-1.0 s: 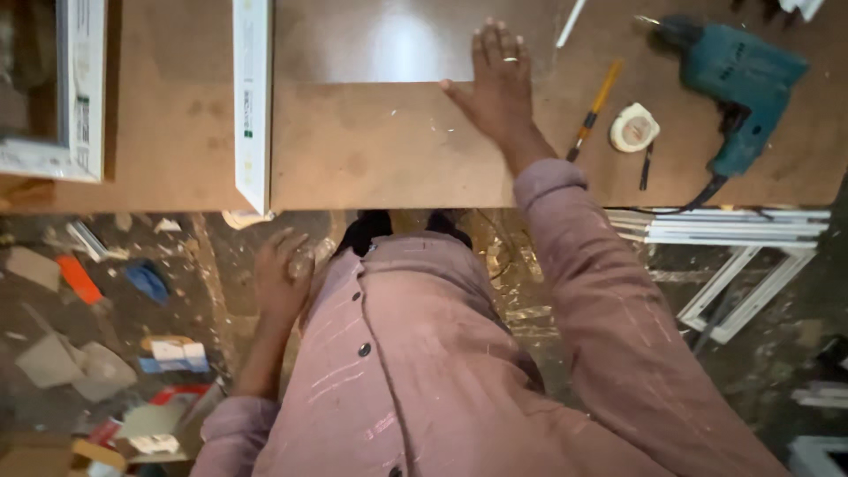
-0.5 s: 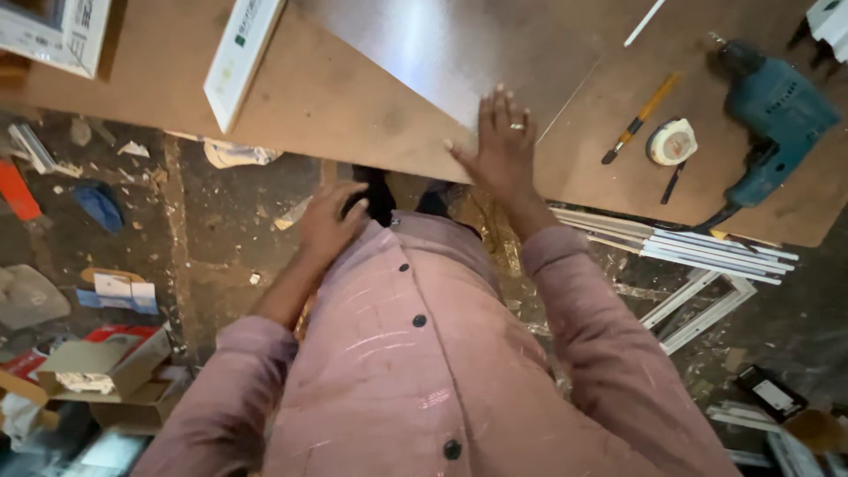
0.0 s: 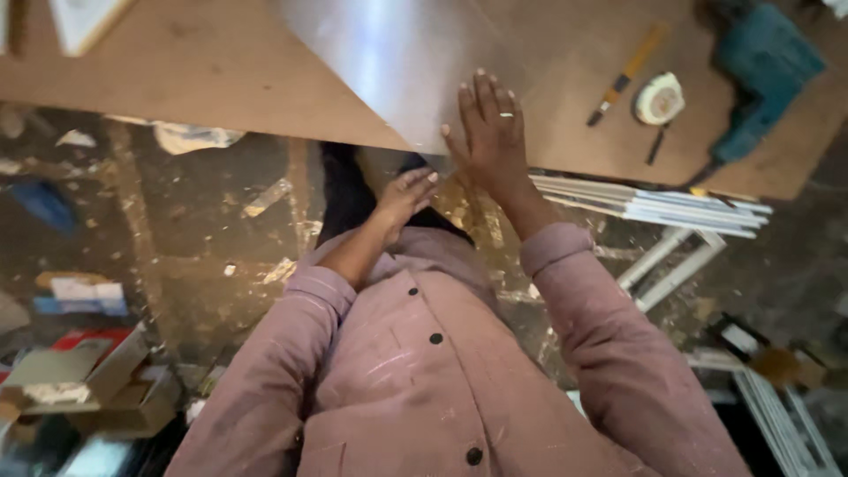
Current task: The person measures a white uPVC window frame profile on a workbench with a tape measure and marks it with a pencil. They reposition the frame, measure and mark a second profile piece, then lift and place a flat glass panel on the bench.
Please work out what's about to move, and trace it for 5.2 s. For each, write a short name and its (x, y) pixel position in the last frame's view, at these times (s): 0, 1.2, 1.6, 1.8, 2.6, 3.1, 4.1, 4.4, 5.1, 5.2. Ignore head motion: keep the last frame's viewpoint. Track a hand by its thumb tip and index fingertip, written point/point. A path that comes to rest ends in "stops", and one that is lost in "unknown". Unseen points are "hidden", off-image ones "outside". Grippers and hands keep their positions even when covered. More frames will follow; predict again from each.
rectangular glass panel: (417, 56) (330, 143) (323, 157) (301, 158) (299, 164) (298, 169) (300, 177) (296, 177) (283, 183) (282, 183)
yellow-handled glass cutter: (624, 80) (615, 94) (488, 243) (438, 254) (430, 212) (404, 178) (354, 179) (352, 176) stops
left hand: (439, 169)/(440, 164) (290, 226)/(299, 218) (322, 210)/(342, 202) (309, 225)/(317, 233) (304, 200)/(315, 195) (302, 240)/(309, 236) (298, 258)/(303, 255) (294, 261)/(294, 257) (285, 264)/(281, 260) (285, 263)/(281, 259)
right hand: (444, 130)/(462, 87) (622, 79)/(625, 80) (475, 227)/(482, 219) (435, 263)/(440, 224) (419, 232)/(424, 181) (405, 182)/(401, 173) (352, 182)/(350, 175) (348, 183)/(341, 175) (340, 187)/(333, 179) (339, 187)/(333, 179)

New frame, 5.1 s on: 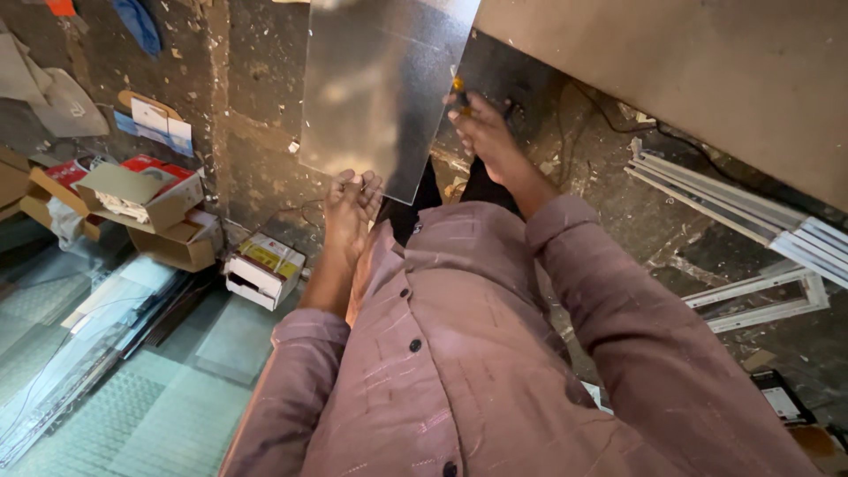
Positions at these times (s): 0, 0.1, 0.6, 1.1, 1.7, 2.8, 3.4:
rectangular glass panel: (380, 82) (380, 82) (381, 78) (384, 81) (385, 84) (415, 21) outside
yellow-handled glass cutter: (462, 103) (463, 100) (458, 102) (460, 96) (463, 91) (563, 139) outside
left hand: (356, 177)/(352, 170) (356, 175)/(352, 169) (356, 170)/(351, 165) (357, 170)/(353, 167) (357, 171)/(354, 168) (388, 158)/(382, 153) (479, 144)/(477, 123)
right hand: (447, 111)/(442, 98) (447, 110)/(443, 97) (441, 108)/(439, 101) (440, 109)/(436, 98) (439, 107)/(433, 84) (552, 154)/(549, 145) (825, 17)/outside

